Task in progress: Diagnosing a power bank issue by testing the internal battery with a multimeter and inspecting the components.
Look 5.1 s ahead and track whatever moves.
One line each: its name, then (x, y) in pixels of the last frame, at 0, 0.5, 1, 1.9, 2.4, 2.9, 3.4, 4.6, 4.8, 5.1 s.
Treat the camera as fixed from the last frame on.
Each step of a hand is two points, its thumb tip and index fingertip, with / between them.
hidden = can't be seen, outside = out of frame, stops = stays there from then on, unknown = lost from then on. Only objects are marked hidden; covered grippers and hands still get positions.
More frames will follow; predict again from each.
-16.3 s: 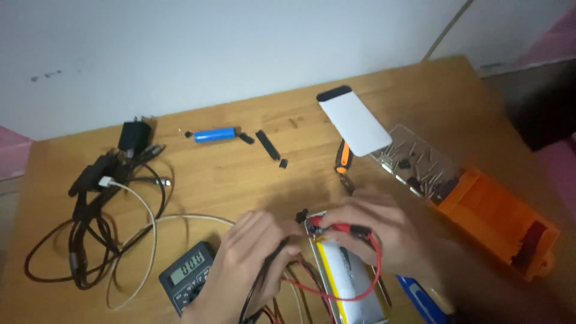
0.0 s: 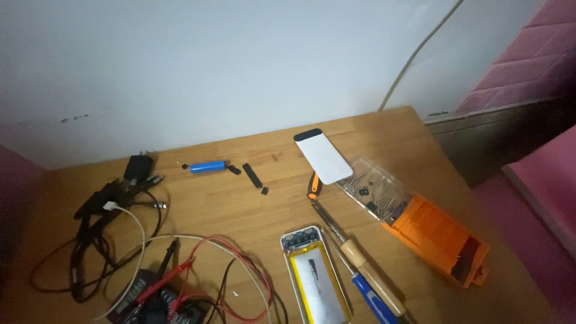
white power bank cover with black end: (323, 157) (323, 157) (323, 157) (322, 150) (307, 157) (280, 184) (253, 198) (240, 195) stops
silver pouch battery with yellow tape: (317, 284) (317, 284) (317, 284) (307, 244) (305, 243) (296, 235) (305, 247) (282, 223) (287, 226) (287, 226)
white power bank shell with circuit board: (314, 276) (314, 276) (314, 276) (306, 236) (301, 237) (292, 231) (302, 242) (284, 217) stops

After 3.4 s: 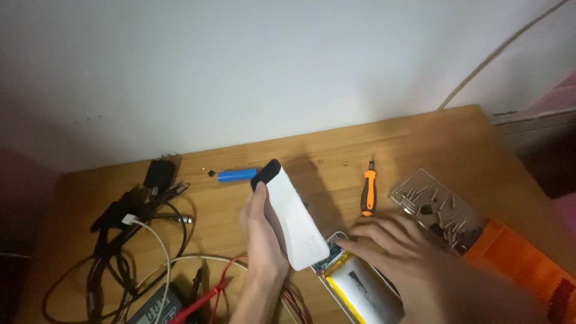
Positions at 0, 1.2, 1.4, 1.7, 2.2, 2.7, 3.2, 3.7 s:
white power bank cover with black end: (291, 216) (275, 211) stops
silver pouch battery with yellow tape: (364, 290) (338, 262) (342, 263) (344, 266) (355, 231) (367, 209) (378, 193) (377, 194)
white power bank shell with circuit board: (357, 282) (340, 253) (341, 254) (343, 255) (346, 251) (346, 251) (331, 237) (330, 237)
left hand: (261, 186)/(278, 185) (247, 184)/(265, 183) stops
right hand: outside/(338, 240) (354, 287)/(342, 223) outside/(321, 245) (345, 318)/(327, 258) (363, 249)/(350, 218) (393, 206)/(376, 197) (385, 200)/(401, 181) (385, 203)/(400, 193)

